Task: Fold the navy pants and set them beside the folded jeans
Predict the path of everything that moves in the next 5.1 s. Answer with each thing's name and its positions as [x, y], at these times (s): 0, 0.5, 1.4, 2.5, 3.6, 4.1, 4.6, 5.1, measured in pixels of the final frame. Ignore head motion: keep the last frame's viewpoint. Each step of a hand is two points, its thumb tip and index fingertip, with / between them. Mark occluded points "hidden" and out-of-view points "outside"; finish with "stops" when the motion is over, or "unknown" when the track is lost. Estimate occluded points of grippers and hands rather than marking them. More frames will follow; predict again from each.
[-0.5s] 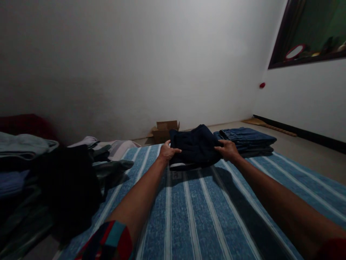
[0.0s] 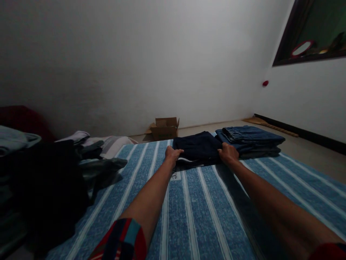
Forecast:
folded navy pants: [198, 149] [196, 149] [196, 149] [201, 155] stops
left hand: [183, 151]/[173, 147] [181, 153]/[174, 147] [184, 163]/[189, 153] [186, 186]/[188, 178] outside outside outside outside
right hand: [218, 149]/[221, 149] [219, 151]/[222, 149] [207, 159]/[211, 151] [199, 195]/[199, 190] outside outside outside outside

